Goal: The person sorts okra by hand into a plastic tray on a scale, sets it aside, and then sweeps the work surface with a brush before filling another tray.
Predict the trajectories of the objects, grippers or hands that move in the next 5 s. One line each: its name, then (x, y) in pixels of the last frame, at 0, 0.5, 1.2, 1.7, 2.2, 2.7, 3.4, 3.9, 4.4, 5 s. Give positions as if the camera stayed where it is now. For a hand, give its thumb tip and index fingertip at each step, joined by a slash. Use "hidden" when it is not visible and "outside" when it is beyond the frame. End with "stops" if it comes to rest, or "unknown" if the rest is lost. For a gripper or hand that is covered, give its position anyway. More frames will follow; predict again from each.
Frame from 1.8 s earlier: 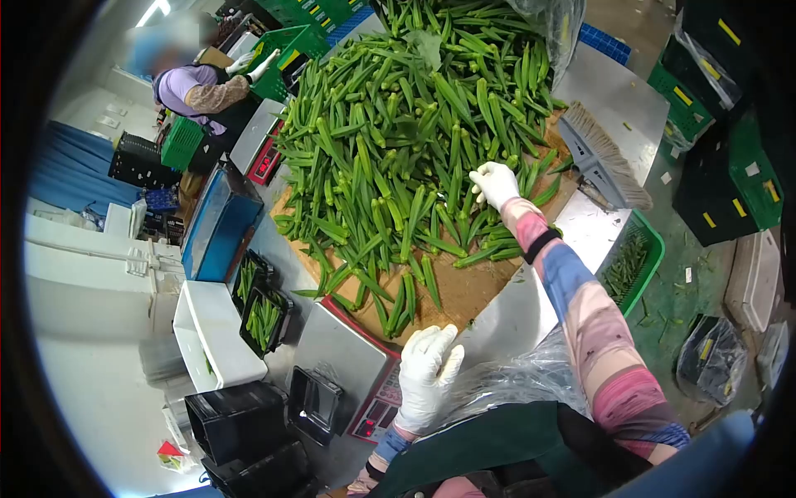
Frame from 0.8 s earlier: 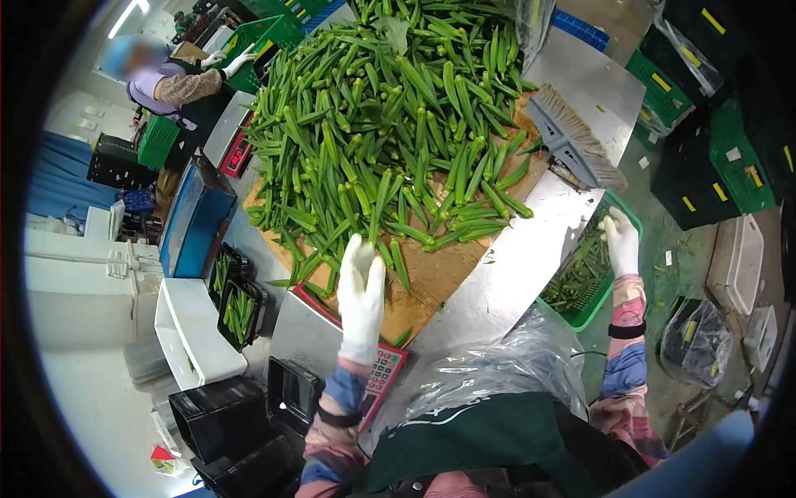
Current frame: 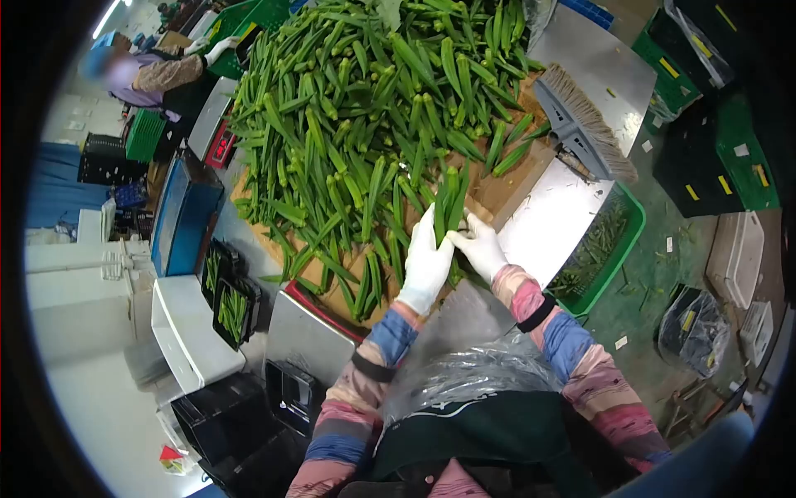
bunch of green okra: (450, 205) (443, 281) (443, 281) (443, 281) (443, 281) (439, 277) (446, 281) (437, 282) (441, 283) (453, 286)
left hand: (449, 235)/(438, 205) (430, 330)/(411, 304) (399, 314)/(398, 302) (419, 293)/(410, 292) (418, 295)/(409, 291) (434, 297)/(414, 287) (428, 244)/(415, 235) (419, 318)/(407, 305) (419, 292)/(404, 281) (448, 283)/(453, 271)
right hand: (448, 233)/(456, 205) (517, 262)/(526, 234) (534, 293)/(534, 276) (504, 258)/(523, 242) (501, 236)/(500, 220) (459, 272)/(465, 249) (453, 199)/(466, 181) (464, 257)/(467, 231) (463, 286)/(476, 262) (460, 287)/(459, 272)

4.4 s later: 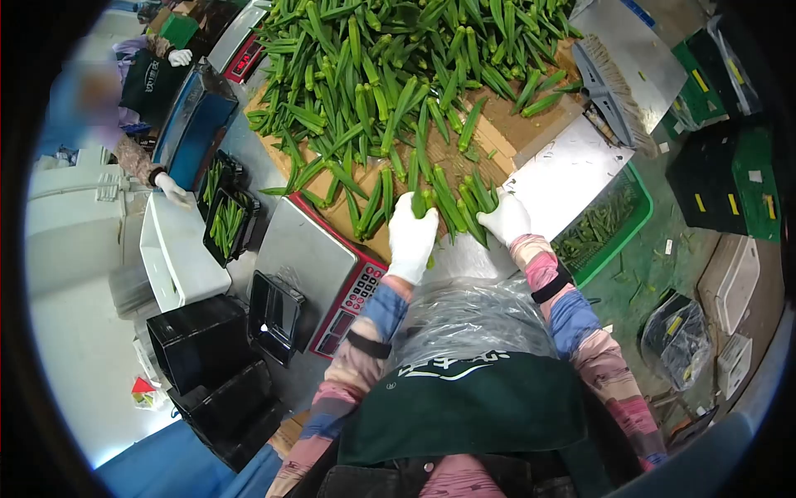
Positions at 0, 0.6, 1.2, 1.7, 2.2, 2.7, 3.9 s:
bunch of green okra: (458, 205) (472, 206) (466, 219) (469, 238) (443, 265) (405, 279) (270, 331)
left hand: (434, 211)/(420, 198) (468, 201)/(473, 192) (456, 213)/(457, 201) (467, 253)/(452, 214) (432, 275)/(434, 245) (395, 292)/(389, 258) (226, 337)/(218, 325)
right hand: (477, 216)/(492, 196) (478, 211)/(477, 198) (472, 210)/(471, 203) (482, 242)/(472, 226) (463, 262)/(461, 243) (421, 260)/(418, 252) (407, 230)/(401, 232)

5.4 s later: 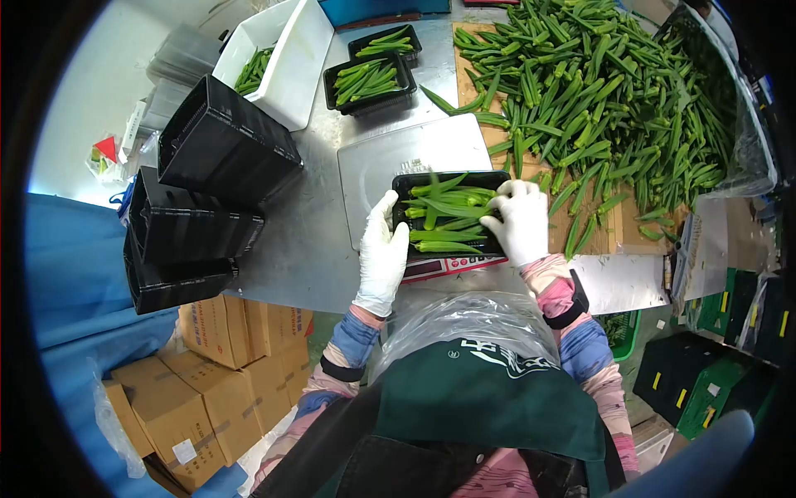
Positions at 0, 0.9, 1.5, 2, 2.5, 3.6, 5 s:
black plastic tray: (450, 214) (461, 215) (462, 213) (366, 77) stops
bunch of green okra: (448, 215) (466, 219) (459, 213) (366, 77) stops
left hand: (405, 227)/(393, 194) (436, 210)/(440, 195) (411, 202)/(414, 203) (329, 88)/(334, 88) (286, 89)/(269, 74) (195, 144)/(184, 156) (189, 116)/(193, 127)
right hand: (488, 221)/(491, 203) (548, 262)/(549, 258) (557, 249)/(573, 239) stops

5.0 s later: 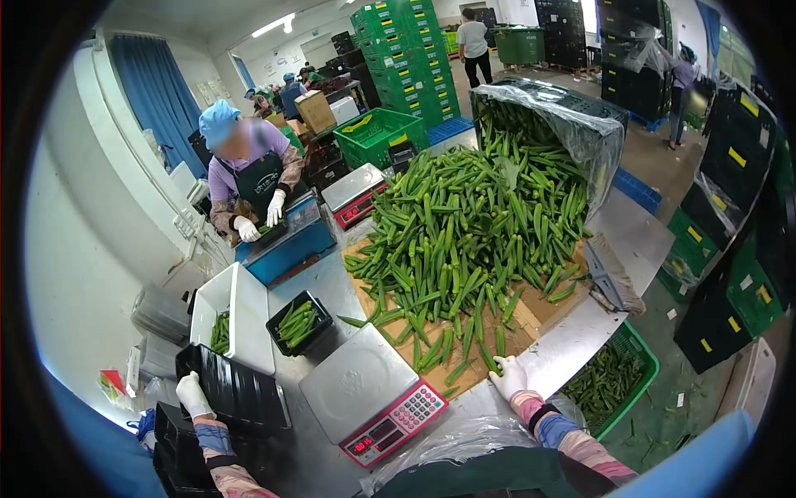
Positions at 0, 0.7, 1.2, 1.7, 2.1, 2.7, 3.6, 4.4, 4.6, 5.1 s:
bunch of green okra: hidden hidden (473, 283) (473, 278) (494, 313) (492, 333) (510, 345) (525, 335) (533, 329) (527, 313)
left hand: (189, 369)/(194, 377) (372, 370)/(363, 349) (458, 278)/(430, 266) (475, 277)/(454, 271) (489, 312)/(476, 301) (489, 344)/(475, 316) (471, 385)/(471, 382) (504, 338)/(502, 320) (522, 350)/(519, 334) (507, 326)/(497, 320)
right hand: (491, 374)/(495, 358) (515, 351)/(518, 342) (496, 283)/(506, 277) (478, 282)/(487, 273) (506, 305)/(507, 296) (501, 344)/(504, 316) (555, 353)/(563, 331) (573, 333)/(578, 330) (561, 323)/(572, 313) (545, 314)/(557, 307)

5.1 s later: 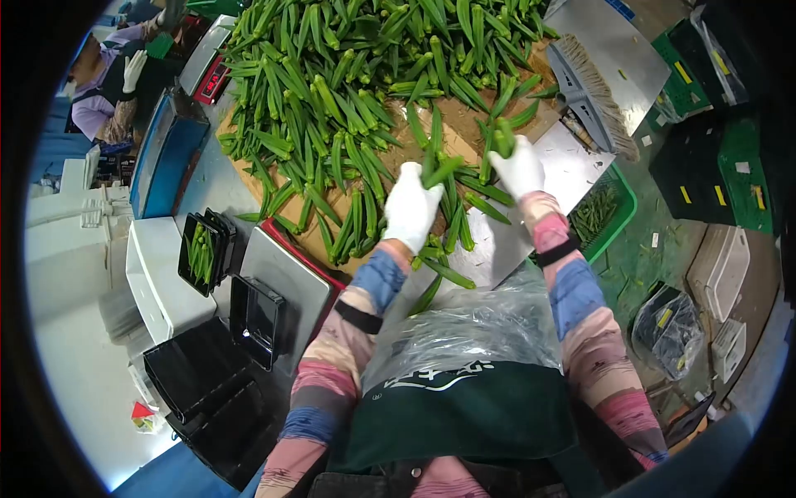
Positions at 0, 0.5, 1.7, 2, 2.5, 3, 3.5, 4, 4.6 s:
bunch of green okra: (465, 162) (463, 179) (251, 324) (240, 344) (241, 355) stops
green okra pod: hidden hidden hidden hidden (459, 262) (450, 253) (308, 294) (293, 311) (293, 311)
left hand: (436, 184)/(418, 174) (432, 213)/(425, 207) (261, 336)/(251, 293) (241, 337)/(227, 309) (225, 362)/(219, 355) (247, 358)/(227, 351) (234, 374)/(223, 367) (223, 370)/(218, 362) (259, 366)/(261, 367)
right hand: (495, 154)/(514, 142) (494, 186)/(503, 163) (263, 307)/(274, 286) (246, 325)/(254, 319) (488, 242)/(483, 235) (467, 278)/(464, 261) (296, 327)/(271, 314) (435, 292)/(437, 288) (431, 295)/(433, 289)

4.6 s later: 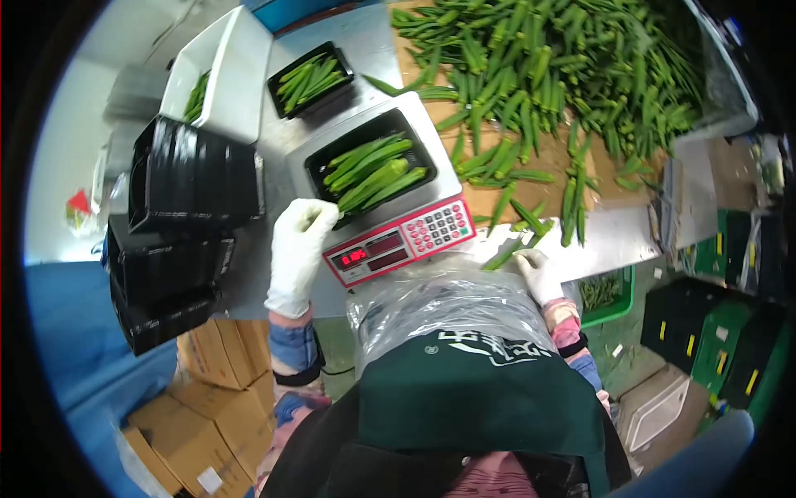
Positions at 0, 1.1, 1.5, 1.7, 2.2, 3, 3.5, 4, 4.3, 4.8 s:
black plastic tray: (371, 167) (371, 167) (371, 167) (371, 167) (356, 154) outside stops
black plastic tray: hidden hidden hidden hidden hidden hidden (146, 168) (109, 140) (344, 156) (346, 161)
bunch of green okra: (372, 172) (372, 172) (372, 172) (372, 172) (356, 159) outside stops
green okra pod: (502, 256) (419, 207) (396, 185) (396, 185) (381, 181) hidden hidden hidden hidden hidden
small handful of okra: hidden hidden hidden hidden hidden hidden hidden hidden (543, 263) (588, 197)
left hand: (339, 211)/(337, 213) (421, 206)/(422, 192) (283, 185)/(276, 172) (263, 198)/(264, 194) (316, 171)/(322, 174) (220, 120)/(200, 111) (146, 180)/(152, 192) (130, 182)/(134, 184) (343, 208)/(340, 200) (537, 234)/(546, 201)
right hand: (517, 258)/(517, 255) (488, 247)/(470, 239) (505, 243)/(491, 237) (501, 245)/(488, 241) (497, 245)/(486, 241) (485, 263)/(480, 251) (494, 259)/(494, 254) (519, 247)/(521, 231) (543, 276)/(543, 261) (584, 204)/(592, 202)

